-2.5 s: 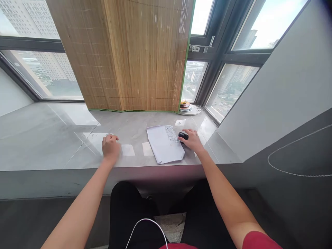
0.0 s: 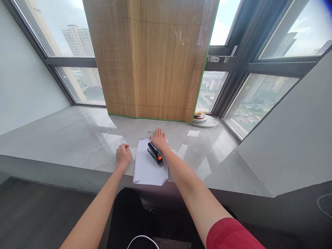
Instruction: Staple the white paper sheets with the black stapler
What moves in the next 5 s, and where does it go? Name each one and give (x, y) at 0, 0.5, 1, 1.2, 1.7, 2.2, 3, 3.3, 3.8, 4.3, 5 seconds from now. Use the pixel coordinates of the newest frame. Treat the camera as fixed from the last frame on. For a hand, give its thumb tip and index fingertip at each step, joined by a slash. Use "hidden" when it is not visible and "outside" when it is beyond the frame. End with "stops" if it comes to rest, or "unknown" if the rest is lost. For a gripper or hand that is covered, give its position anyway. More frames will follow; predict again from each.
black stapler: (155, 154) (155, 154) (176, 154) (175, 153) (175, 152) (176, 153) (159, 156) (167, 152) (178, 154) stops
white paper sheets: (150, 163) (175, 164) (172, 160) stops
left hand: (127, 149)/(129, 147) (163, 159)/(166, 154) (163, 157)/(163, 153) (163, 158)/(164, 154) (159, 153)/(162, 150) (155, 150)/(157, 149) (150, 147)/(152, 147) (150, 147)/(153, 147) (163, 159)/(162, 162) (163, 157)/(162, 162) (154, 141)/(155, 143)
right hand: (152, 136)/(157, 129) (177, 133)/(178, 130) (181, 159)/(180, 154) (181, 157)/(180, 151) (189, 151)/(184, 150) (179, 152)/(178, 148) (162, 159)/(155, 158) (172, 154)/(167, 150) (166, 160)/(160, 160) (190, 138)/(187, 138) (193, 147)/(189, 145)

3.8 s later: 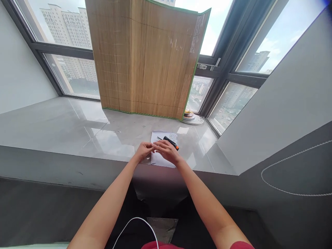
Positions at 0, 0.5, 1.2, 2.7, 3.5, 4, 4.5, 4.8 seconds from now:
black stapler: (171, 143) (171, 143) (171, 143) (168, 145) (169, 148) (170, 147) (174, 147) (169, 150)
left hand: (157, 147)/(156, 151) (157, 146)/(156, 151) (149, 134)/(149, 135) (151, 141)/(153, 142) (157, 147)/(159, 146) (158, 147)/(161, 145) (157, 145)/(159, 144) (157, 149)/(158, 145)
right hand: (159, 149)/(154, 148) (180, 131)/(178, 132) (182, 140)/(179, 139) (169, 147)/(167, 141) (169, 150)/(166, 144) (170, 149)/(168, 143) (172, 149)/(171, 143) (166, 152)/(165, 145)

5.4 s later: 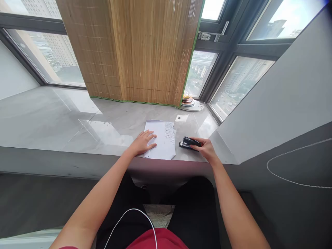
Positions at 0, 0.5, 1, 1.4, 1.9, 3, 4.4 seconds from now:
black stapler: (190, 144) (183, 142) (184, 142) (183, 142) (175, 140) (172, 139) (172, 140)
left hand: (156, 145)/(157, 138) (155, 145)/(156, 139) (159, 145)/(162, 142) (173, 158)/(179, 151) (165, 154)/(171, 146) unknown
right hand: (189, 145)/(188, 138) (182, 143)/(180, 137) (184, 142)/(181, 137) (183, 141)/(179, 136) (178, 140)/(172, 136) (176, 142)/(169, 136) (177, 144)/(167, 138)

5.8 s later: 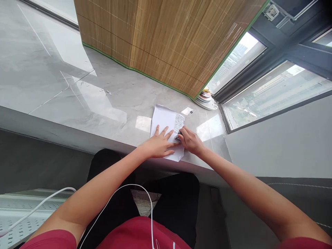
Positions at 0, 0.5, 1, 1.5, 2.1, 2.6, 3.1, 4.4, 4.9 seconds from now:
black stapler: (182, 136) (182, 137) (180, 137) (179, 139) (192, 140) (195, 141) (193, 117) (194, 111) (191, 111)
left hand: (175, 152)/(181, 144) (175, 153)/(181, 144) (175, 152)/(180, 144) (175, 152)/(178, 145) (174, 152)/(182, 144) (174, 151)/(178, 140) (172, 140)/(178, 137) (190, 117)/(189, 111) (190, 114)/(189, 109)
right hand: (179, 134)/(179, 137) (180, 134)/(181, 138) (177, 135)/(179, 139) (175, 138)/(177, 139) (186, 142)/(187, 135) (191, 141)/(194, 133) (193, 117)/(190, 110) (195, 111)/(195, 106) (189, 112)/(191, 105)

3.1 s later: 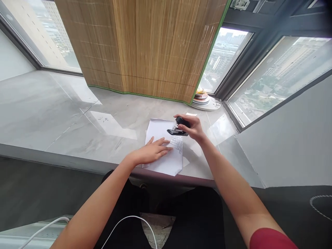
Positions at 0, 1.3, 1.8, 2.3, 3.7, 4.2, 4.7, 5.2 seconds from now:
black stapler: (180, 127) (181, 119) (178, 121) (180, 120) (173, 120) (176, 118) (181, 118) (180, 120)
left hand: (166, 154)/(173, 149) (177, 127)/(176, 121) (176, 124)/(176, 119) (176, 123)/(176, 118) (154, 112)/(161, 107) (154, 109)/(158, 105) (157, 108)/(158, 105) (152, 108)/(157, 106)
right hand: (179, 126)/(176, 119) (181, 120)/(182, 114) (178, 121)/(178, 114) (179, 119)/(179, 112) (170, 127)/(171, 116) (174, 124)/(176, 117) (182, 120)/(179, 117) (181, 125)/(180, 118)

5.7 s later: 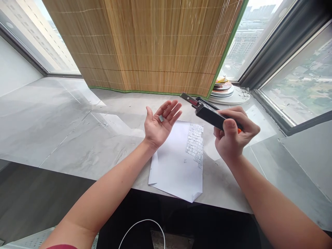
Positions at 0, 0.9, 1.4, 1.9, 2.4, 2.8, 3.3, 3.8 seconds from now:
black stapler: (214, 116) (195, 125) (190, 132) (178, 131) (178, 132) (179, 131) (191, 119) (173, 133)
left hand: (147, 105)/(166, 99) (181, 116)/(184, 115) (190, 132)/(188, 127) (107, 127)/(110, 124) (94, 125)/(97, 125) (112, 124)/(113, 117) (163, 146)/(163, 146) (149, 155)/(154, 155)
right hand: (226, 119)/(214, 114) (196, 116)/(191, 126) (183, 125)/(184, 134) (181, 130)/(181, 132) (181, 131)/(181, 132) (184, 126)/(184, 132) (201, 110)/(197, 120) (179, 124)/(180, 137)

